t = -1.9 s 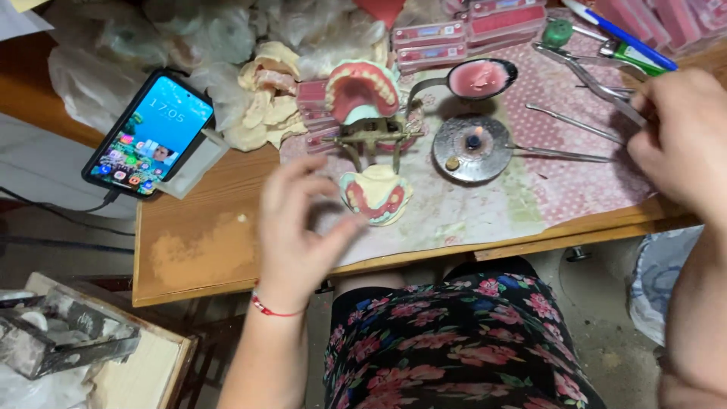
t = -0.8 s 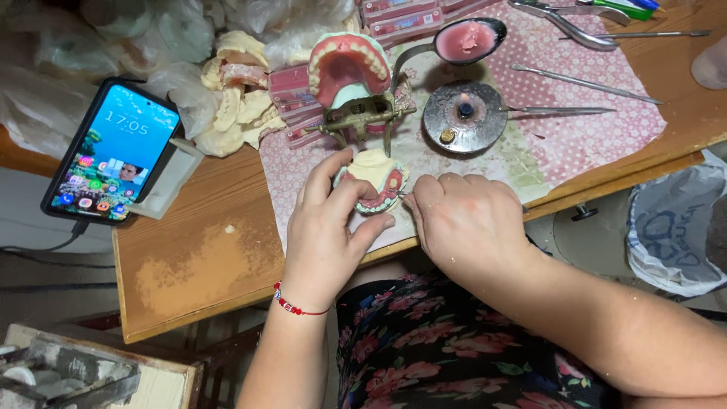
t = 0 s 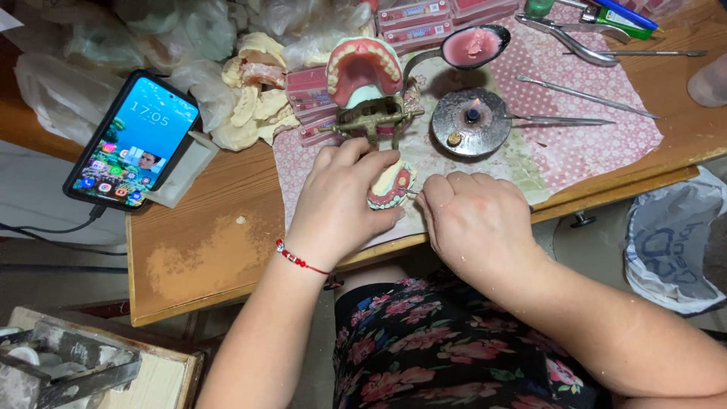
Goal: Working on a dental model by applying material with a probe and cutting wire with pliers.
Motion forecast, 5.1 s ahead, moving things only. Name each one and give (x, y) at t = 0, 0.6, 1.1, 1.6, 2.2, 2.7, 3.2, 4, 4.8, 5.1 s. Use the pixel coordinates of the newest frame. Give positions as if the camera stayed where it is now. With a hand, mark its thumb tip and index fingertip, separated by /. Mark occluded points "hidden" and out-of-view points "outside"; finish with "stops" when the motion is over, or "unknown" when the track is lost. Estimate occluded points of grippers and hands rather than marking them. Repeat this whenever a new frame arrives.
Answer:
dental models on metal articulator: (373, 123) (360, 139) (346, 144) (339, 152) (337, 153) (339, 153) (346, 152) (340, 134) (369, 138) (369, 138)
flat metal wax knife: (415, 194) (413, 202) (409, 206) (401, 211) (398, 215) (398, 217) (601, 231) outside (624, 101) (572, 75)
left hand: (396, 213)/(396, 159) (406, 223)/(402, 168) (399, 222)/(395, 170) (398, 220)/(386, 172) (399, 219)/(386, 172) (402, 219)/(389, 171) (404, 215)/(393, 171) (353, 215)/(344, 164) (381, 237)/(343, 193) (304, 279)/(300, 276)
right hand: (427, 196)/(443, 205) (425, 205)/(445, 210) (400, 219)/(443, 208) (395, 220)/(434, 219) (399, 224)/(428, 221) (403, 227)/(429, 229) (445, 206)/(490, 225) outside (650, 112)/(639, 103) (605, 91)/(582, 86)

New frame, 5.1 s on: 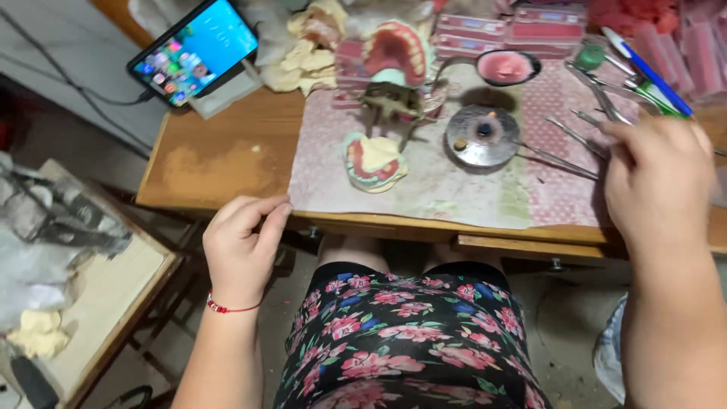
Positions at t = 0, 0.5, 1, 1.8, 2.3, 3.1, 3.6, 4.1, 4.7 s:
flat metal wax knife: (596, 123) (605, 141) stops
wooden drawer of hand tools: (545, 248) (545, 248) (569, 325) (547, 334) stops
wooden drawer of wires and small supplies: (312, 227) (319, 234) (323, 225) (299, 293) stops
red and black cutting pliers: hidden hidden (584, 292) (584, 292) (607, 300) (373, 226) (320, 268) (385, 294) (431, 256)
loop of steel wire: hidden hidden hidden (320, 289) (320, 289) (286, 290) (329, 261) (340, 290) (241, 287)
left hand: (289, 205)/(287, 202) (309, 262)/(316, 236) (324, 245)/(318, 229) (266, 364)/(277, 350) (249, 304)/(243, 304) (164, 303)/(195, 288) (319, 227)/(332, 217) (278, 298)/(285, 288) (152, 302)/(169, 296)
right hand: (623, 150)/(603, 138) (562, 280)/(554, 263) outside/(559, 396) unknown

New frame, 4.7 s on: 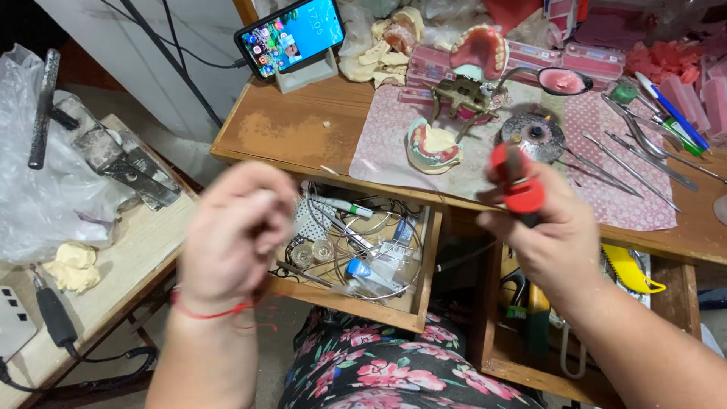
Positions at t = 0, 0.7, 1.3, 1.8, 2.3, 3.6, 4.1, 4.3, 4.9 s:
red and black cutting pliers: (519, 187) (597, 158) (430, 250) (424, 252) (424, 250) (421, 263) (429, 272) (505, 279) hidden
loop of steel wire: (328, 216) (213, 176) (321, 198) (338, 205) (338, 205) (331, 202) (315, 216) (338, 219) (327, 206)
left hand: (275, 199)/(288, 198) (133, 229)/(146, 211) (361, 259)/(370, 226) (382, 266)/(398, 232) (381, 264)/(398, 232) (389, 252)/(392, 258) (382, 269)/(383, 274) (369, 296)/(367, 306) (233, 324)/(242, 321)
right hand: (481, 216)/(485, 191) (550, 208)/(539, 198) (470, 281)/(425, 260) (457, 276)/(429, 273) (455, 273)/(432, 273) (442, 271)/(426, 246) (459, 285)/(447, 267) (544, 311)/(524, 277) (518, 285)/(521, 223)

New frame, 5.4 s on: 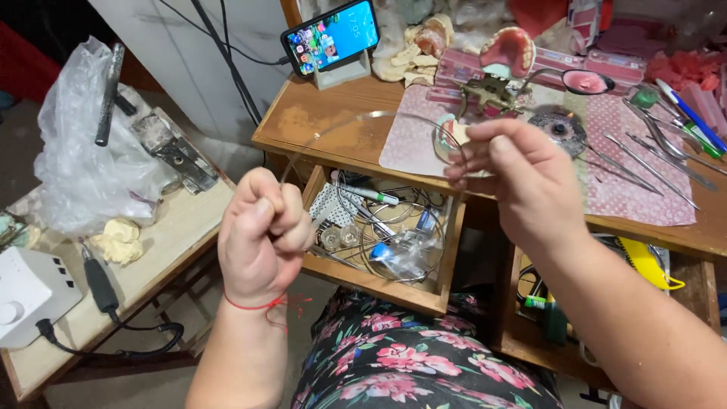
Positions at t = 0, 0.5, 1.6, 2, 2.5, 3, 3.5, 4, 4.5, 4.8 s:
loop of steel wire: (375, 142) (387, 144) (436, 187) (392, 139) (411, 179) (431, 190) (432, 210) (414, 215) (430, 206) (442, 215)
left hand: (269, 203)/(275, 211) (276, 176)/(278, 185) (379, 242)/(377, 248) (283, 177)/(286, 187) (333, 211)/(334, 217) (360, 223)/(359, 230) (348, 203)/(346, 211) (316, 188)/(314, 197) (379, 245)/(380, 249) (381, 240)/(383, 246)
right hand: (493, 142)/(470, 136) (534, 132)/(511, 144) (490, 180)/(493, 127) (537, 127)/(548, 109) (477, 163)/(493, 144) (505, 163)/(491, 163) (499, 159)/(488, 160) (506, 185)/(488, 178) (504, 171)/(493, 150) (515, 174)/(504, 160)

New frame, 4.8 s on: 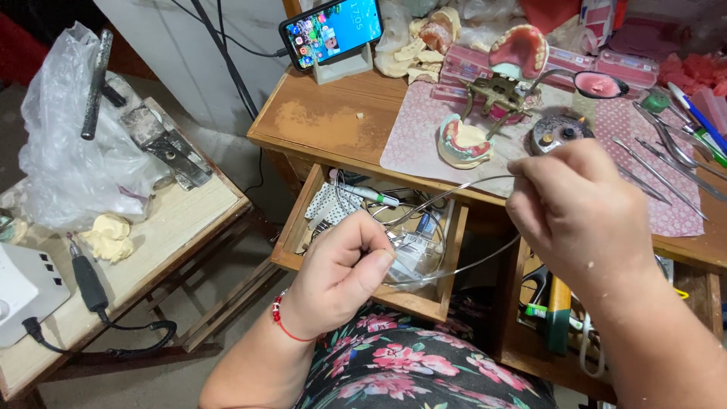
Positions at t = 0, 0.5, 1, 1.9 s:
wooden drawer of hand tools: (602, 312) (602, 312) (602, 312) (684, 310)
wooden drawer of wires and small supplies: (373, 241) (373, 241) (373, 241) (404, 194)
loop of steel wire: (449, 225) (423, 226) (396, 234) hidden
left hand: (384, 252)/(386, 257) (337, 200)/(335, 208) (337, 179)/(337, 192) (376, 256)/(374, 261)
right hand: (526, 183)/(515, 168) (509, 180)/(487, 150) (468, 227)/(462, 222) (560, 374)/(571, 312)

